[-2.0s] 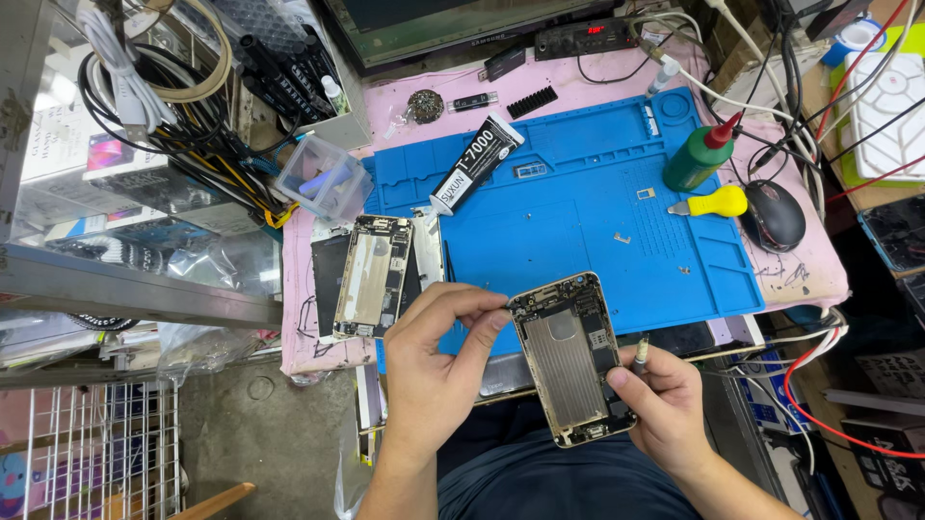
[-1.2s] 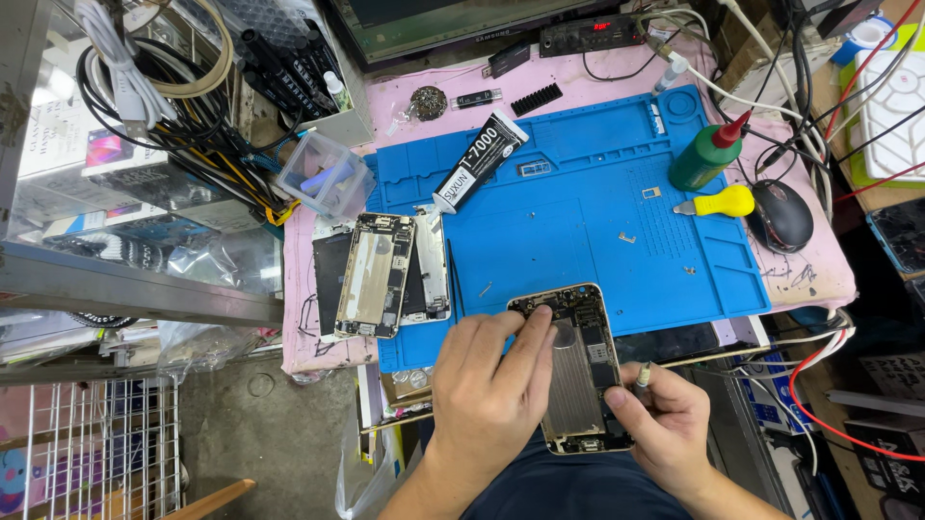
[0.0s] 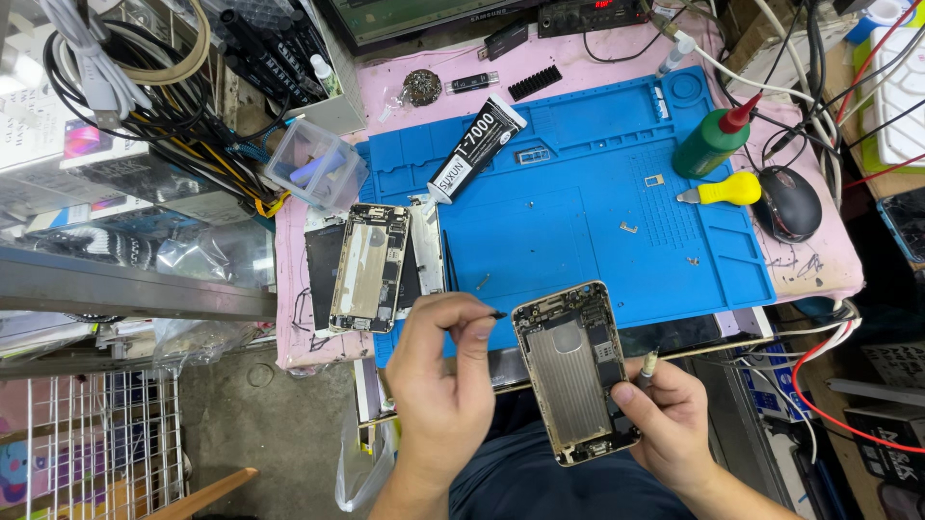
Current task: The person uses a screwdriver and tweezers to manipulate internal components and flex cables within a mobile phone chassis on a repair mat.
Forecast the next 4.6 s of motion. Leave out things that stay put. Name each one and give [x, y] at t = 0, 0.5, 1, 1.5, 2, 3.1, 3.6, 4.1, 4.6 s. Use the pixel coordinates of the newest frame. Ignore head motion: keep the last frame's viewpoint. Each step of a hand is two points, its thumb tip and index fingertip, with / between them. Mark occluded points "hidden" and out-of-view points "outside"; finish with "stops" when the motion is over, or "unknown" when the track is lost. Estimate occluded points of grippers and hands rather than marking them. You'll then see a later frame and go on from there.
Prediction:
open gold phone chassis: [577, 373] [579, 367] [580, 367] [579, 364] [575, 366] [596, 313] stops
precision screwdriver with red cap: [646, 378] [645, 373] [646, 374] [646, 372] [642, 374] [658, 331] stops
left hand: [489, 315]/[479, 309] [492, 322]/[488, 303] [502, 332]/[504, 307] [505, 331]/[520, 313] [514, 333]/[511, 306] [582, 409]/[582, 379] [585, 416]/[593, 386] [583, 409]/[576, 381] [535, 387]/[542, 364]
right hand: [623, 391]/[608, 374] [624, 385]/[611, 367] [626, 385]/[615, 369] [624, 385]/[614, 369] [621, 386]/[610, 371] [645, 345]/[626, 326] [641, 347]/[624, 327] [643, 339]/[622, 327] [641, 338]/[621, 323]

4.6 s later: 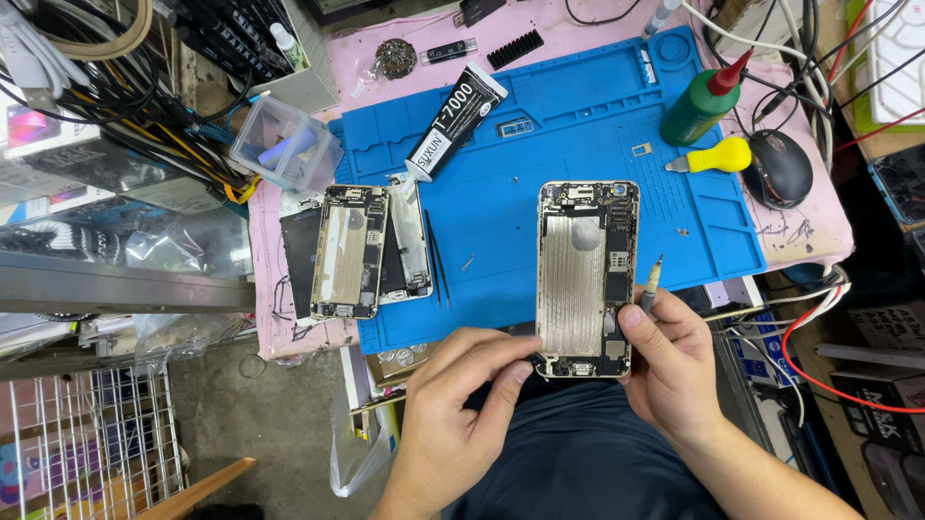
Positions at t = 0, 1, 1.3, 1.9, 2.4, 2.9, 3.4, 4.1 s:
open gold phone chassis: [587, 280] [569, 289] [571, 286] [587, 288] [559, 250] [533, 249] [534, 255] [521, 252]
precision screwdriver with red cap: [647, 296] [631, 305] [631, 303] [645, 300] [613, 257] [580, 255] [576, 264] [600, 284]
left hand: [521, 368]/[528, 343] [566, 382]/[577, 365] [570, 388]/[580, 373] [495, 342]/[510, 338] [525, 315]/[499, 265] [494, 262]/[501, 240] [482, 244]/[488, 219] [529, 294]/[537, 276]
right hand: [632, 309]/[611, 295] [616, 320]/[599, 300] [620, 320]/[604, 303] [636, 315]/[610, 297] [598, 268]/[583, 257] [564, 259]/[569, 233] [560, 266]/[568, 230] [606, 300]/[595, 254]

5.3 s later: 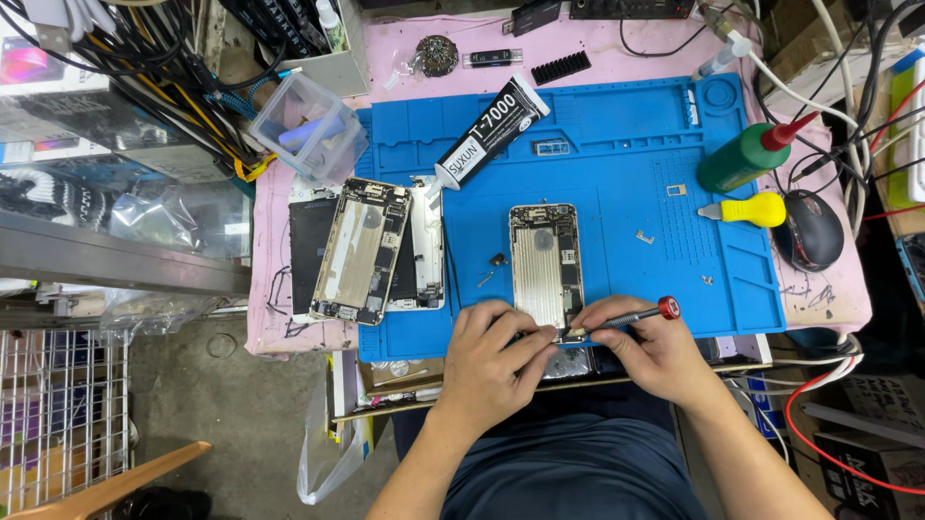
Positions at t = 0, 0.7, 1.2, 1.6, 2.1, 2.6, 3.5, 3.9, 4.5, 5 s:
precision screwdriver with red cap: [624, 319] [624, 323] [627, 322] [629, 324] [625, 328] [627, 334] [631, 335] [629, 337] stops

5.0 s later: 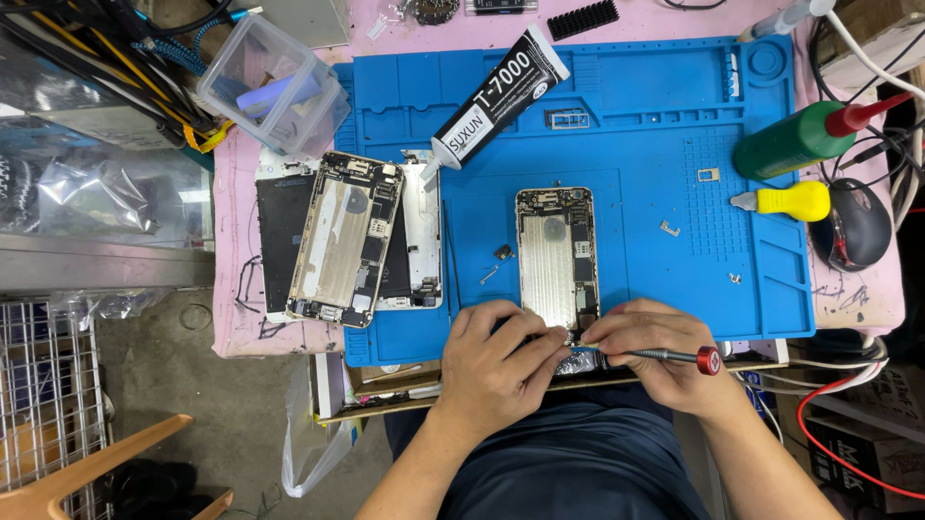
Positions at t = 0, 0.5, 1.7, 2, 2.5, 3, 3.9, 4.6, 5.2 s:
precision screwdriver with red cap: [650, 354] [657, 349] [652, 355] [650, 354] [641, 338] stops
right hand: [605, 357]/[608, 349] [612, 355]/[616, 343] [604, 361]/[610, 346] [602, 367]/[608, 346] [603, 347]/[604, 331] [591, 349]/[596, 333] stops

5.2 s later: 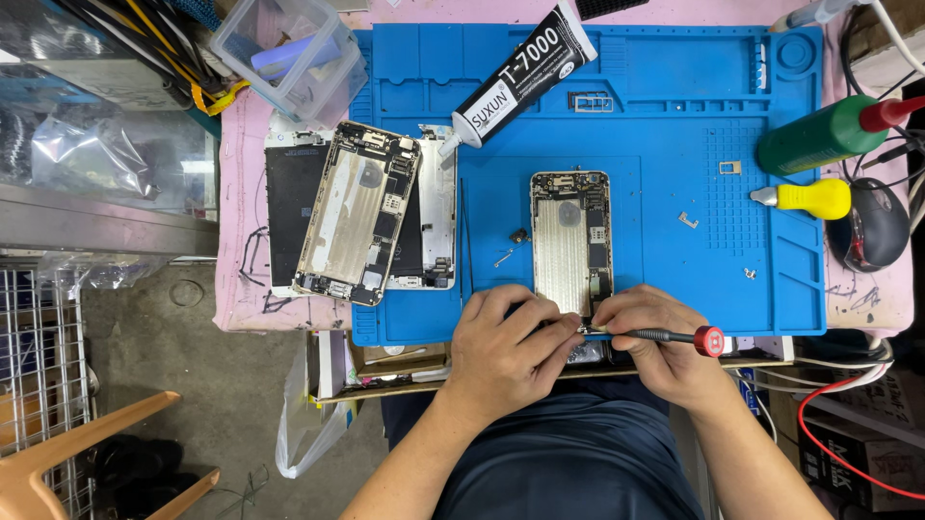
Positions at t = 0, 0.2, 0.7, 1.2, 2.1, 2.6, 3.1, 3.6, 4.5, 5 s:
open gold phone chassis: [571, 251] [572, 251] [573, 254] [572, 252] [571, 252] [572, 251] [571, 251] [572, 254] [616, 286] [601, 265]
precision screwdriver with red cap: [655, 335] [653, 337] [659, 332] [656, 332] [655, 335] [655, 335] [655, 336] [654, 339] [698, 385] [629, 363]
left hand: [580, 337]/[574, 324] [580, 339]/[574, 325] [581, 340]/[576, 325] [581, 339]/[575, 326] [581, 338]/[575, 324] [581, 339]/[576, 324] [580, 338]/[575, 323] [582, 342]/[577, 327] [560, 287]/[571, 252] [610, 216]/[605, 167]
right hand: [606, 340]/[610, 326] [604, 341]/[611, 327] [614, 335]/[616, 325] [610, 338]/[611, 326] [609, 340]/[613, 327] [608, 339]/[613, 328] [607, 338]/[613, 328] [606, 342]/[611, 334] [677, 403]/[668, 396] [600, 366]/[577, 338]

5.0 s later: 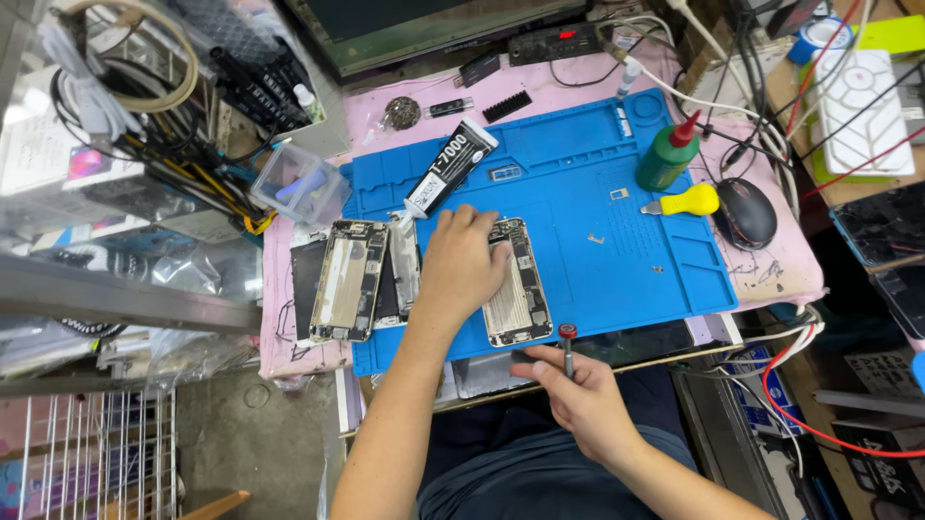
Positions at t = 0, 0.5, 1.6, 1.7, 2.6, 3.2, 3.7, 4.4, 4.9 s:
open gold phone chassis: [512, 283] [495, 288] [556, 397] [559, 398] [555, 409] [554, 410] [553, 408] [532, 323] [529, 313]
precision screwdriver with red cap: [568, 361] [585, 352] [603, 296] [605, 303] [594, 358] [585, 366] [592, 357] hidden hidden
left hand: [505, 246]/[493, 216] [481, 248]/[465, 214] [541, 366]/[531, 348] [537, 360]/[532, 341] [518, 375]/[518, 373] [513, 380]/[509, 368] [516, 369]/[515, 360] [522, 309]/[498, 261] [450, 272]/[432, 265]
right hand: [541, 367]/[526, 351] [560, 362]/[542, 349] [578, 329]/[571, 319] [571, 337]/[569, 326] [550, 381]/[546, 363] [545, 385]/[548, 371] [553, 376]/[552, 364] [729, 302]/[732, 290] [768, 312]/[773, 298]

